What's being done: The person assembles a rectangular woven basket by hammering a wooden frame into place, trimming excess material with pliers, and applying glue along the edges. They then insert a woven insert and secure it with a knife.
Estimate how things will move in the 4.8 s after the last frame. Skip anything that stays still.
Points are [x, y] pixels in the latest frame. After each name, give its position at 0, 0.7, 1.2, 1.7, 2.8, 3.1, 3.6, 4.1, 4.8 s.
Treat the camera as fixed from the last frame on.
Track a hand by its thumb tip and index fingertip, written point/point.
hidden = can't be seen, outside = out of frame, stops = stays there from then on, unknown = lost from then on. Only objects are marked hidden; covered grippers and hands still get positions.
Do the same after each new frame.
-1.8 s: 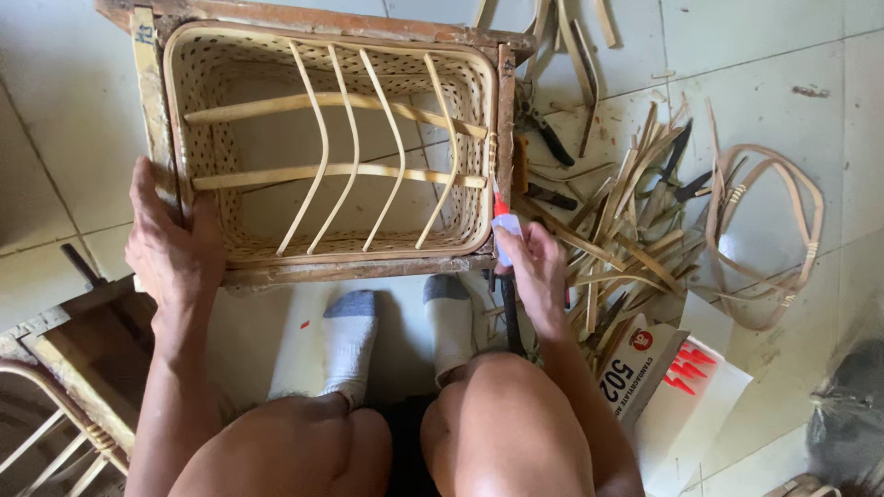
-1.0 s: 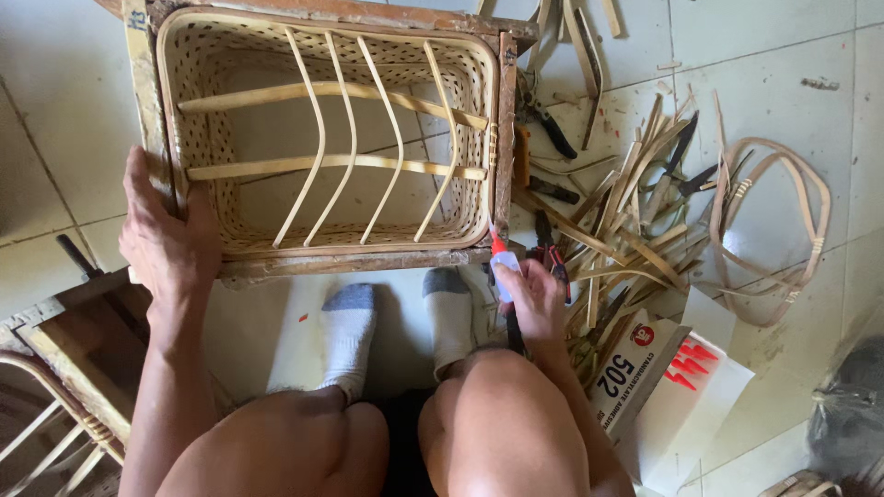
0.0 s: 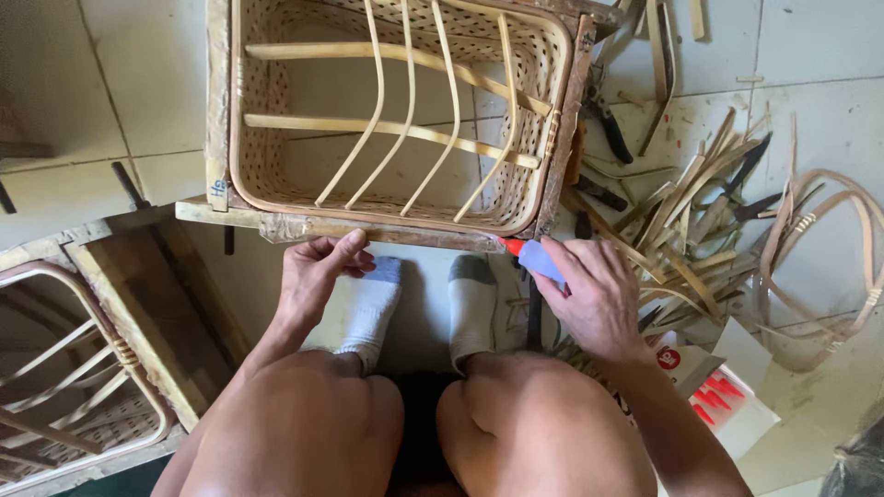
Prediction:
woven basket in a wooden mold frame: [395, 108] [394, 111] [401, 116] [404, 118] [413, 106] stops
small glue bottle with red cap: [540, 260] [559, 264] [503, 257] [474, 254] [419, 247] [406, 242] [359, 241] [333, 238] [319, 232]
left hand: [356, 238]/[362, 254] [356, 239]/[359, 253] [358, 242]/[362, 254] [359, 245]/[363, 256] [352, 248]/[361, 255] [349, 247]/[357, 255] [337, 246]/[347, 252] [324, 244]/[338, 252] [308, 244]/[323, 252]
right hand: [539, 273]/[546, 240] [555, 278]/[563, 246] [504, 272]/[506, 238] [475, 271]/[476, 235] [420, 265]/[418, 231] [409, 257]/[405, 224] [366, 255]/[361, 225] [341, 252]/[333, 224] [324, 243]/[317, 213]

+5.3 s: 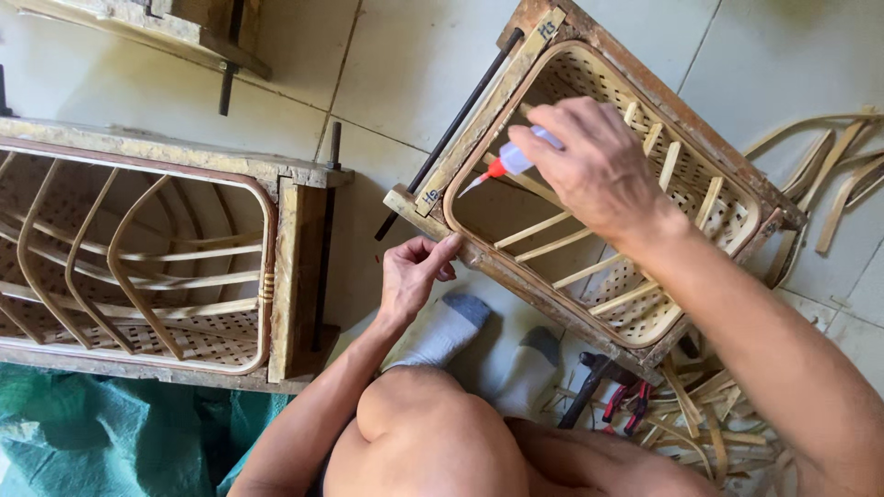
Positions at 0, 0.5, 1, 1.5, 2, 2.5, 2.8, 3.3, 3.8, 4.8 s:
small glue bottle with red cap: [522, 153] [493, 154] [537, 116] [556, 88] [559, 76] [584, 34] [595, 23] [687, 98] [654, 88] [621, 20]
right hand: [534, 150]/[520, 131] [502, 144]/[490, 128] [548, 106]/[535, 94] [565, 78]/[559, 69] [581, 63]/[567, 57] [602, 12]/[598, 20] [620, 10]/[614, 8] [673, 116]/[695, 83] [645, 106]/[670, 73] [650, 13]/[636, 1]

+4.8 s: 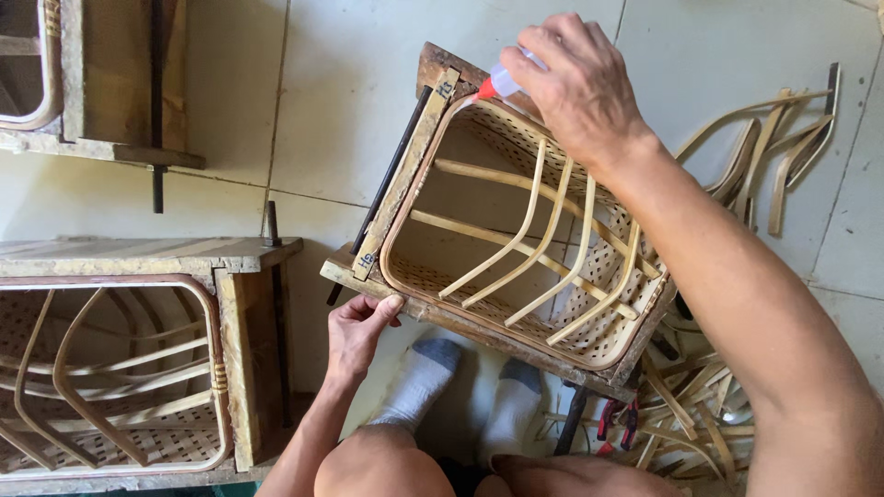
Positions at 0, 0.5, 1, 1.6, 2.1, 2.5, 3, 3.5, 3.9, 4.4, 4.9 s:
woven basket in a wooden mold frame: [525, 231] [523, 223] [520, 226] [521, 224] [522, 221] [520, 220] [519, 221] [516, 219] [511, 222] [508, 222] [517, 220]
small glue bottle with red cap: [508, 77] [599, 157] [589, 160] [623, 181] [667, 199] [668, 203] [713, 230] [731, 245] [672, 329] [657, 322] [651, 357]
right hand: [533, 68]/[517, 59] [588, 174]/[605, 143] [584, 178]/[600, 144] [619, 198]/[637, 168] [658, 212]/[677, 185] [662, 218]/[681, 193] [704, 243]/[728, 221] [725, 255]/[748, 235] [681, 328]/[661, 322] [664, 323]/[648, 328] [659, 357]/[639, 357]

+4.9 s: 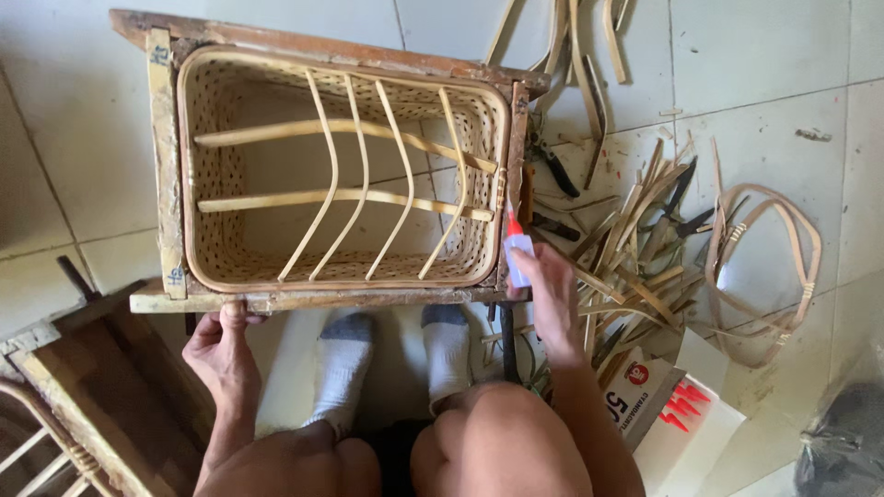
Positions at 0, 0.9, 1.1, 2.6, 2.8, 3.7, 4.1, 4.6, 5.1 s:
small glue bottle with red cap: [518, 254] [509, 309] [510, 309] [470, 316] [448, 313] [401, 326] [380, 327] [351, 327] [308, 331]
left hand: [235, 301]/[250, 311] [234, 309]/[251, 316] [235, 310]/[252, 316] [317, 304]/[324, 316] [316, 304]/[321, 315] [309, 306]/[313, 310] [306, 310]/[308, 313] [297, 311]/[303, 310] [287, 311]/[294, 312]
right hand: [519, 251]/[512, 258] [508, 308]/[503, 310] [509, 307]/[504, 312] [474, 327]/[476, 293] [460, 324]/[457, 292] [415, 332]/[413, 302] [398, 331]/[394, 303] [369, 329]/[367, 302] [339, 327]/[330, 302]

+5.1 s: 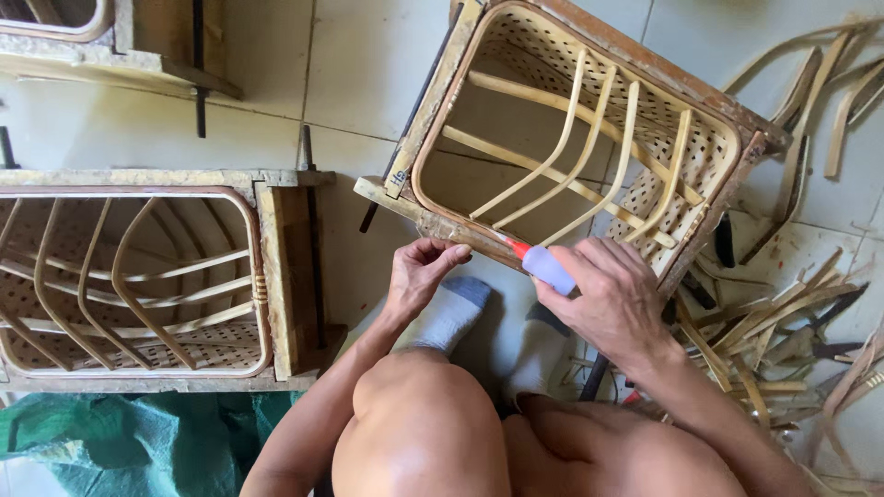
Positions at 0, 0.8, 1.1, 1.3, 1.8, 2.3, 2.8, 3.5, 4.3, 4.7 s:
woven basket in a wooden mold frame: [572, 152] [578, 157] [577, 156] [575, 152] [573, 152] [571, 158] [571, 158] [574, 164] [601, 145] [743, 10]
small glue bottle with red cap: [546, 266] [504, 253] [496, 217] [509, 132] [465, 113] [763, 85] [835, 189] [846, 202] stops
left hand: [462, 250]/[461, 253] [443, 243]/[446, 245] [434, 236]/[438, 243] [422, 218]/[424, 237] [420, 209]/[416, 234] [399, 220]/[409, 242] [349, 212]/[373, 230] [339, 169]/[399, 162] [350, 141]/[400, 125] [517, 49]/[546, 2]
right hand: [543, 277]/[551, 253] [503, 265]/[512, 243] [500, 235]/[503, 196] [520, 148]/[512, 113] [482, 100]/[465, 91] [725, 103]/[754, 78] [808, 182]/[835, 182] [812, 116]/[798, 113] outside/[771, 56] outside

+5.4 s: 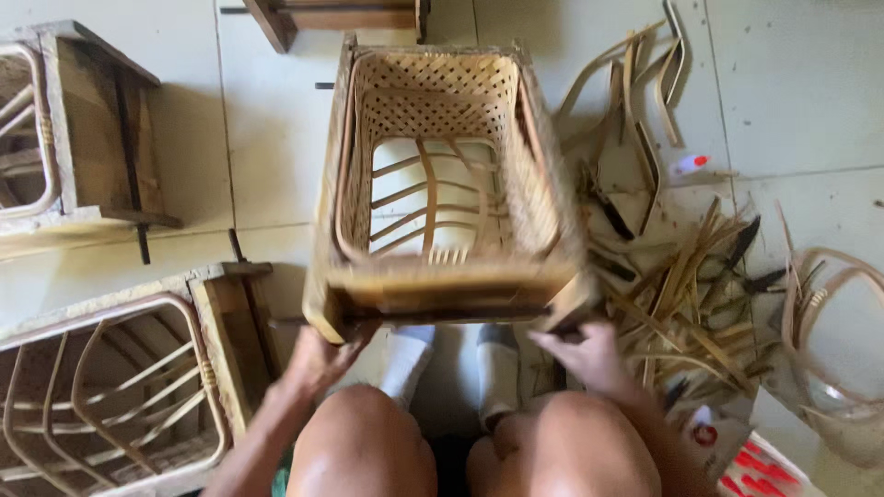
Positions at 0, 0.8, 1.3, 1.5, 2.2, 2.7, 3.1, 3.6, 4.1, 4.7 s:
woven basket in a wooden mold frame: [445, 186] [415, 188] [430, 191] [436, 183] [424, 168] stops
small glue bottle with red cap: [689, 164] [689, 164] [670, 154] [605, 154] [392, 229] [366, 243] [372, 248] [381, 253] [421, 258] [387, 229]
left hand: [367, 331]/[365, 313] [365, 349]/[352, 319] [371, 312]/[327, 250] [344, 298]/[317, 241] [270, 223]/[266, 198] [269, 231]/[258, 197] stops
right hand: [540, 338]/[550, 333] [653, 176]/[691, 181] [660, 157]/[673, 153] [598, 177]/[609, 162] [410, 244]/[413, 242] [391, 253]/[386, 252] [386, 252]/[385, 253] [400, 256]/[403, 257] [412, 262]/[413, 257] [407, 242]/[414, 236]

